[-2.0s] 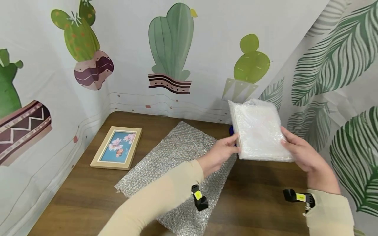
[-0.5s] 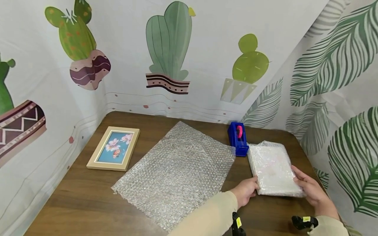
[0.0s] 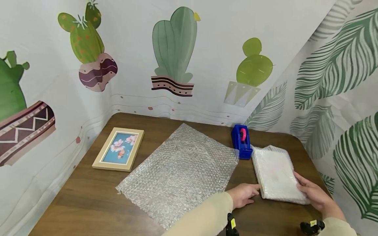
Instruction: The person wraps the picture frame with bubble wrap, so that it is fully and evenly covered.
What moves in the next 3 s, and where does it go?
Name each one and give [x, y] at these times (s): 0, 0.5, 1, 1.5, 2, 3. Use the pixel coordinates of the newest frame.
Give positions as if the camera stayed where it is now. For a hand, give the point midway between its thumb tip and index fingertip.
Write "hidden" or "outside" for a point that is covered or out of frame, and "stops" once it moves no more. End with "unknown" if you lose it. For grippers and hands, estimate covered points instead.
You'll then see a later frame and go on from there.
left hand: [263, 192] [226, 173] [161, 192] unknown
right hand: [295, 178] [281, 160] [213, 182] [208, 183] unknown

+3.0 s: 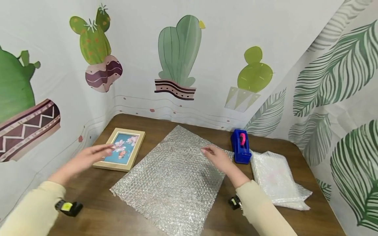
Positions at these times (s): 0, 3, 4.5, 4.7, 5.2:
wooden picture frame with flower print: [120, 149] [160, 148] [182, 168] stops
left hand: [114, 149] [139, 160] [163, 179] stops
right hand: [203, 150] [179, 165] [199, 184] stops

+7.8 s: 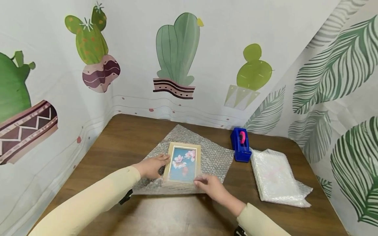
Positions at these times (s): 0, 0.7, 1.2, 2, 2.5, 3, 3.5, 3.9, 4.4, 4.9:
left hand: [166, 169] [165, 159] stops
right hand: [194, 184] [193, 172] [193, 169] [195, 168] [196, 168] [195, 166] [189, 166] [189, 167] unknown

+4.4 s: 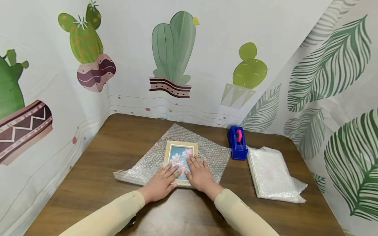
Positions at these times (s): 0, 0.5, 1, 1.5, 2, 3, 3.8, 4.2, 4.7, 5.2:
left hand: [178, 178] [154, 183] [150, 180] [183, 177] [184, 177] [184, 177] [184, 176] [185, 176] [184, 175] [180, 169]

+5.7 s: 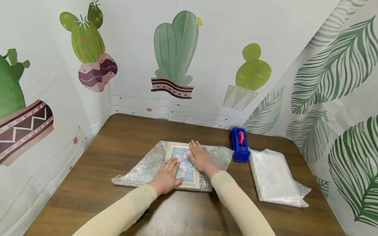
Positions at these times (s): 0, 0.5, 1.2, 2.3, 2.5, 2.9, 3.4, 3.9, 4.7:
right hand: [188, 147] [203, 148] [219, 151] [219, 148] [216, 142] [196, 139] [185, 146] [185, 150] [188, 162]

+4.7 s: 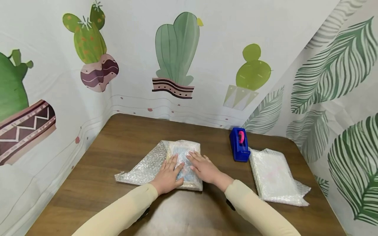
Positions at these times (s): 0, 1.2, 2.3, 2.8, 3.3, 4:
left hand: [183, 172] [185, 173] [164, 168] unknown
right hand: [189, 162] [185, 153] stops

